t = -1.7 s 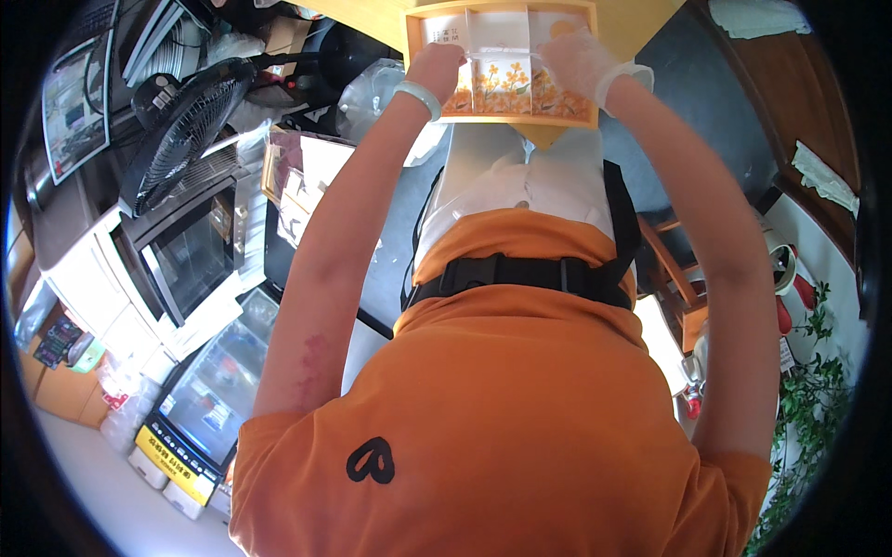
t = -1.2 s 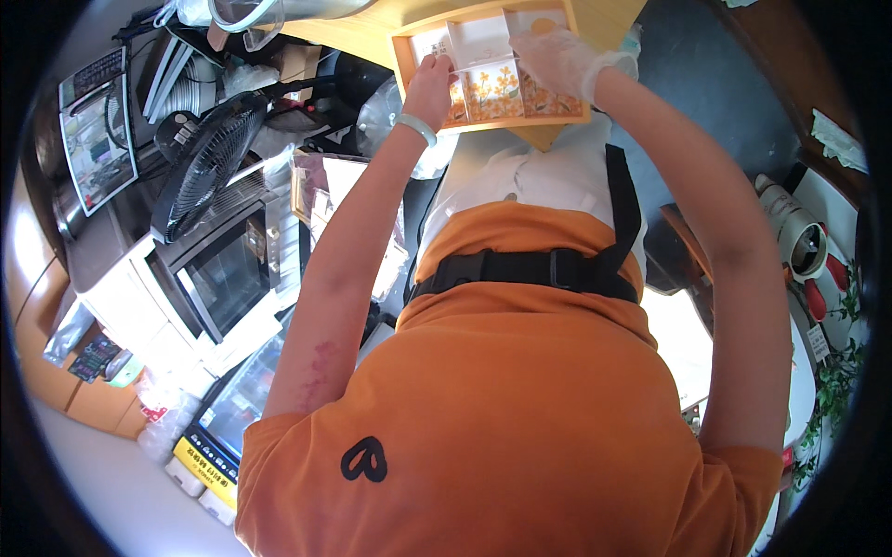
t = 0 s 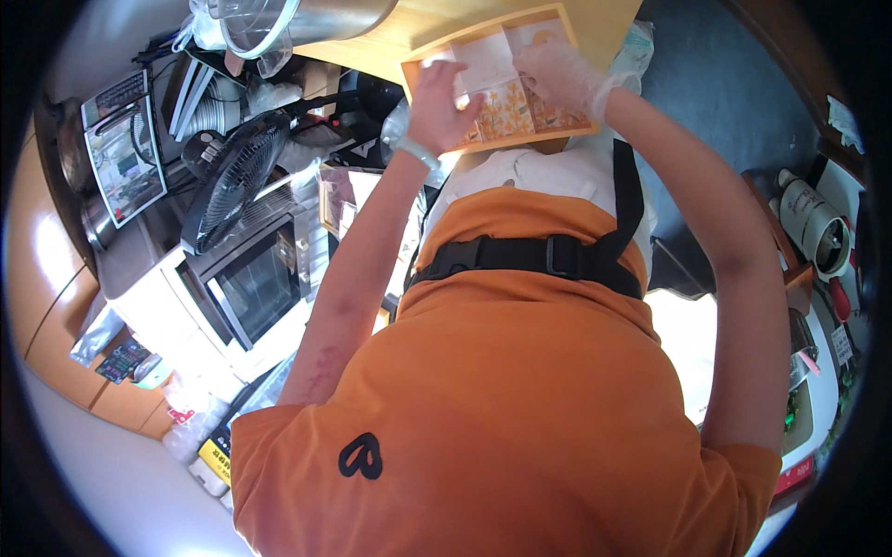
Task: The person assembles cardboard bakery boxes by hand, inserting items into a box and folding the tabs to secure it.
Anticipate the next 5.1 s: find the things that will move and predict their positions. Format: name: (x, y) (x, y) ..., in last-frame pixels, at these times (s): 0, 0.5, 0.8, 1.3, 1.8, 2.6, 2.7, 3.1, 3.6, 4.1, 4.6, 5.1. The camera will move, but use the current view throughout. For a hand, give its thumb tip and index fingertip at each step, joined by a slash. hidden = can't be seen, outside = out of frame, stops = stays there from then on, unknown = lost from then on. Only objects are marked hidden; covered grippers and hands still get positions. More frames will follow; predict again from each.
left hand: (482, 90)/(473, 77) (507, 92)/(510, 87) (506, 92)/(509, 88) (508, 89)/(509, 85) (504, 82)/(504, 76) (501, 88)/(504, 74) (499, 87)/(504, 75) (500, 91)/(503, 74) (502, 90)/(506, 74) (504, 89)/(507, 75) (511, 90)/(511, 73) (511, 91)/(520, 65)
right hand: (531, 76)/(534, 77) (530, 82)/(535, 82) (527, 84)/(533, 84) (530, 82)/(531, 81) (513, 95)/(522, 93) (523, 96)/(520, 82) (526, 103)/(520, 86) (530, 103)/(520, 87) (520, 109)/(514, 84) (529, 107)/(516, 88) (533, 103)/(530, 88) (529, 96)/(530, 87)

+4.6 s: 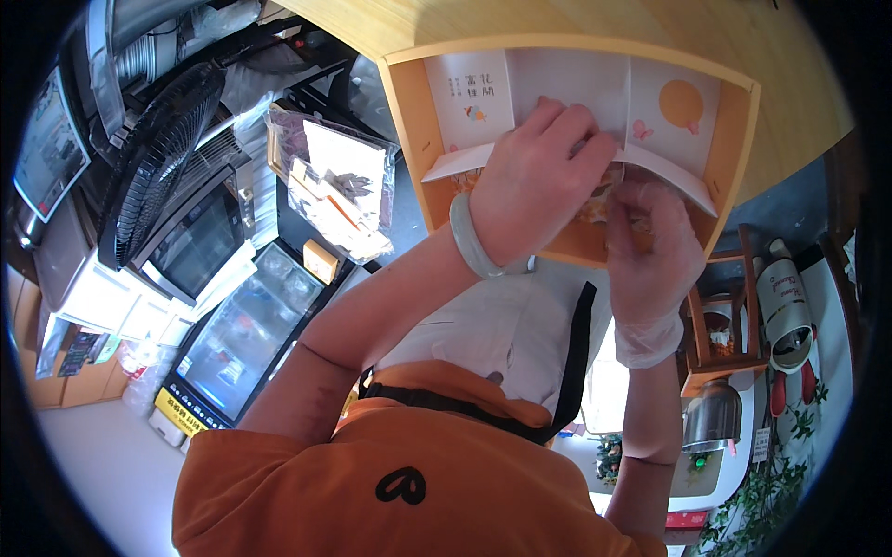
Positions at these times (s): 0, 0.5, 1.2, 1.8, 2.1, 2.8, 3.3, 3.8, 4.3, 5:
orange cardboard box tray: (571, 146) (568, 146) (565, 147) (567, 145) (568, 145) (573, 153) (577, 156) (580, 165) (581, 164) (577, 171)
long white divider strip: (571, 150) (574, 153) (574, 153) (575, 152) (575, 152) (580, 163) (584, 171) (586, 185) (588, 192) (583, 192)
left hand: (588, 164)/(606, 146) (589, 170)/(630, 146) (605, 160)/(633, 144) (603, 163)/(630, 150) (605, 162)/(626, 150) (607, 173)/(626, 165) (604, 169)/(618, 169) (604, 181)/(612, 178) (599, 191)/(601, 189) (582, 195)/(597, 191)
right hand: (614, 205)/(625, 192) (615, 198)/(627, 192) (609, 200)/(621, 192) (603, 205)/(617, 182) (643, 226)/(660, 206) (673, 190)/(673, 168) (672, 183)/(661, 170) (672, 187)/(656, 181) (659, 196)/(644, 185) (641, 190)/(631, 176)

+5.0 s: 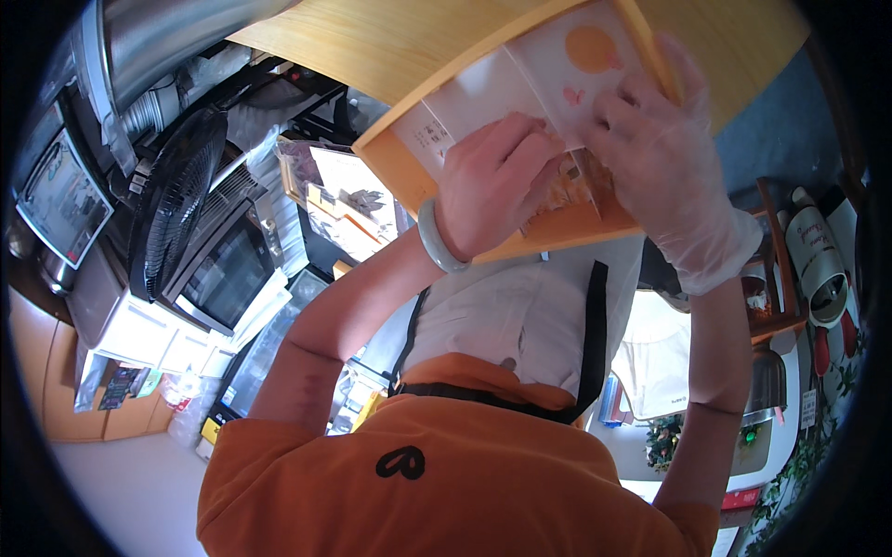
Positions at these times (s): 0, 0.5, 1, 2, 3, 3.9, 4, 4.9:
orange cardboard box tray: (532, 136) (530, 137) (531, 146) (523, 126) (527, 133) (510, 132) (514, 130) (517, 123)
long white divider strip: (544, 156) (543, 155) (547, 147) (523, 132) (523, 137) (527, 127) (534, 127) (544, 122)
left hand: (547, 160)/(554, 150) (550, 155)/(553, 152) (543, 166)/(543, 145) (644, 118)/(644, 102) (644, 127)/(648, 110) (388, 160)/(402, 141) (387, 159)/(420, 138) (404, 154)/(434, 134)
right hand: (605, 142)/(586, 128) (600, 134)/(594, 128) (665, 134)/(659, 96) (668, 123)/(682, 70) (673, 136)/(680, 102) (463, 177)/(452, 167) (469, 162)/(465, 158) (465, 158)/(457, 155)

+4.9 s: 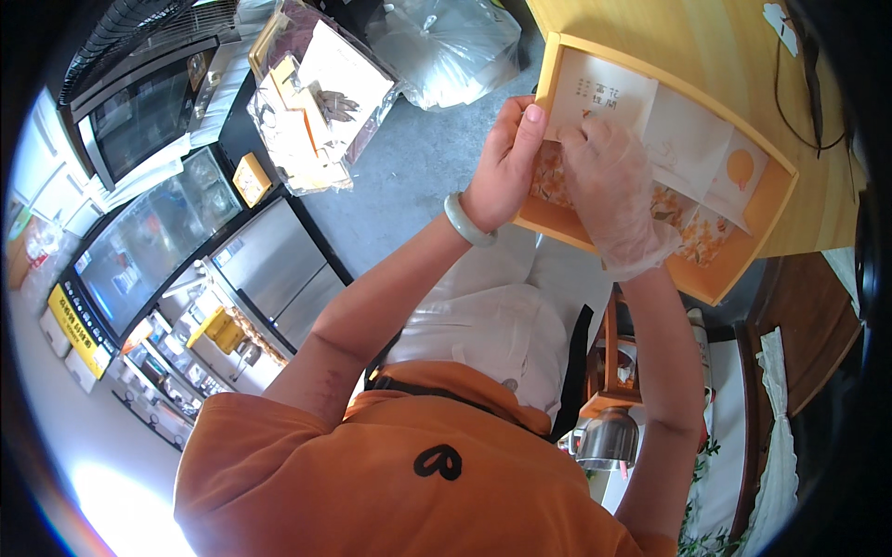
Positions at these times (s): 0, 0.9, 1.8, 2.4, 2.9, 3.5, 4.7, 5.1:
orange cardboard box tray: (655, 170) (665, 170) (687, 145) (663, 134) stops
long white divider strip: (649, 175) (668, 154) (668, 154) (668, 154) (668, 154) hidden hidden hidden
clear plastic bag of flat cardboard pieces: (318, 97) (318, 97) (318, 97) (318, 97) (318, 97) (323, 112) (318, 124) (314, 126)
left hand: (537, 106)/(552, 107) (572, 134)/(537, 81) (606, 128)/(624, 91) (428, 267)/(421, 247) (353, 280)/(346, 266) (316, 149)/(306, 139) (306, 153)/(297, 144) (299, 151)/(291, 144)
right hand: (571, 150)/(569, 144) (733, 233)/(762, 209) (730, 184)/(730, 163) (537, 308)/(537, 302) (358, 202)/(360, 192) (313, 126)/(317, 125) (317, 141)/(321, 132) (299, 138)/(305, 128)

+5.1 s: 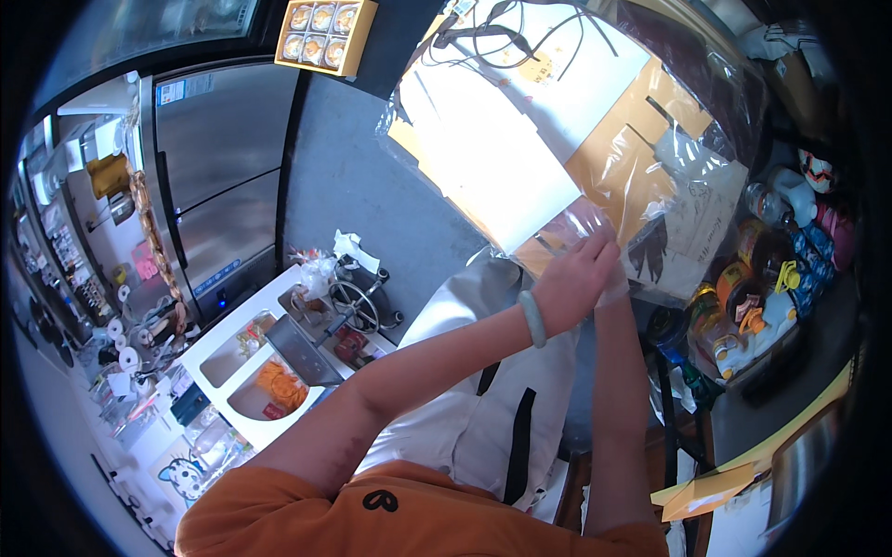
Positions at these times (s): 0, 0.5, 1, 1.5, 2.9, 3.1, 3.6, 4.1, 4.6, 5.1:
white printed cardboard sleeve with scalloped floral edge: (557, 70) (557, 70) (557, 70) (542, 65) (543, 110) (551, 121) (568, 144) (565, 124) (531, 104) (506, 128)
left hand: (604, 271)/(611, 252) (604, 264)/(610, 251) (606, 261)/(615, 244) (606, 258)/(617, 240) (619, 272)/(632, 255) (621, 272)/(633, 254) (620, 272)/(631, 253) (611, 251)/(613, 244) (611, 247)/(612, 240) (610, 245)/(608, 238)
right hand: (577, 193)/(583, 175) (575, 149)/(580, 124) (571, 140)/(585, 115) (567, 120)/(582, 110) (597, 137)/(573, 129) (605, 158)/(588, 148) (606, 213)/(632, 195) (624, 160)/(655, 133) (600, 125)/(616, 92) (581, 141)/(591, 122)

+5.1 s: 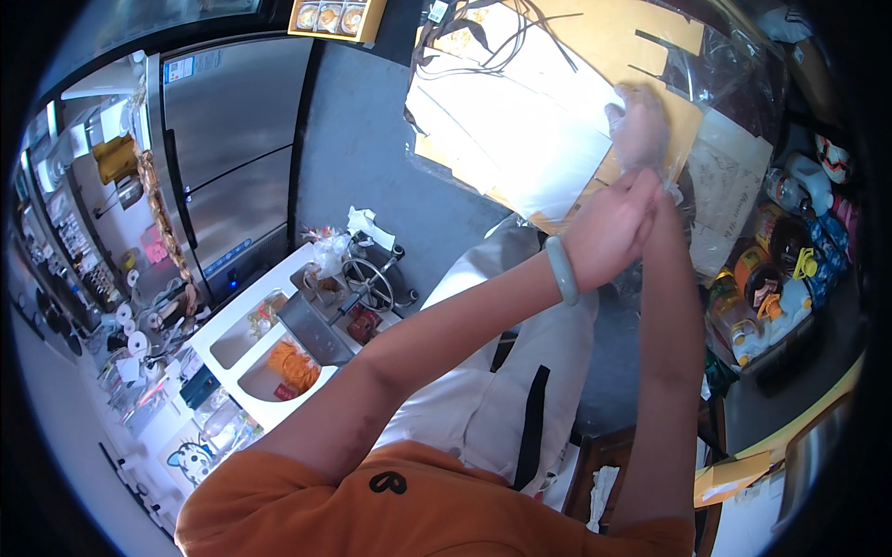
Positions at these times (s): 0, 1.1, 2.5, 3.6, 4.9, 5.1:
clear plastic bag of flat cardboard pieces: (560, 104) (576, 192) (587, 218) (622, 144) hidden hidden
white printed cardboard sleeve with scalloped floral edge: (537, 91) (550, 155) hidden (719, 497) hidden hidden
left hand: (650, 207)/(649, 200) (552, 316)/(543, 318) (609, 200)/(592, 197) (668, 231)/(674, 204) outside/(182, 528) outside/(220, 494)
right hand: (612, 108)/(621, 89) (619, 132)/(629, 134) unknown

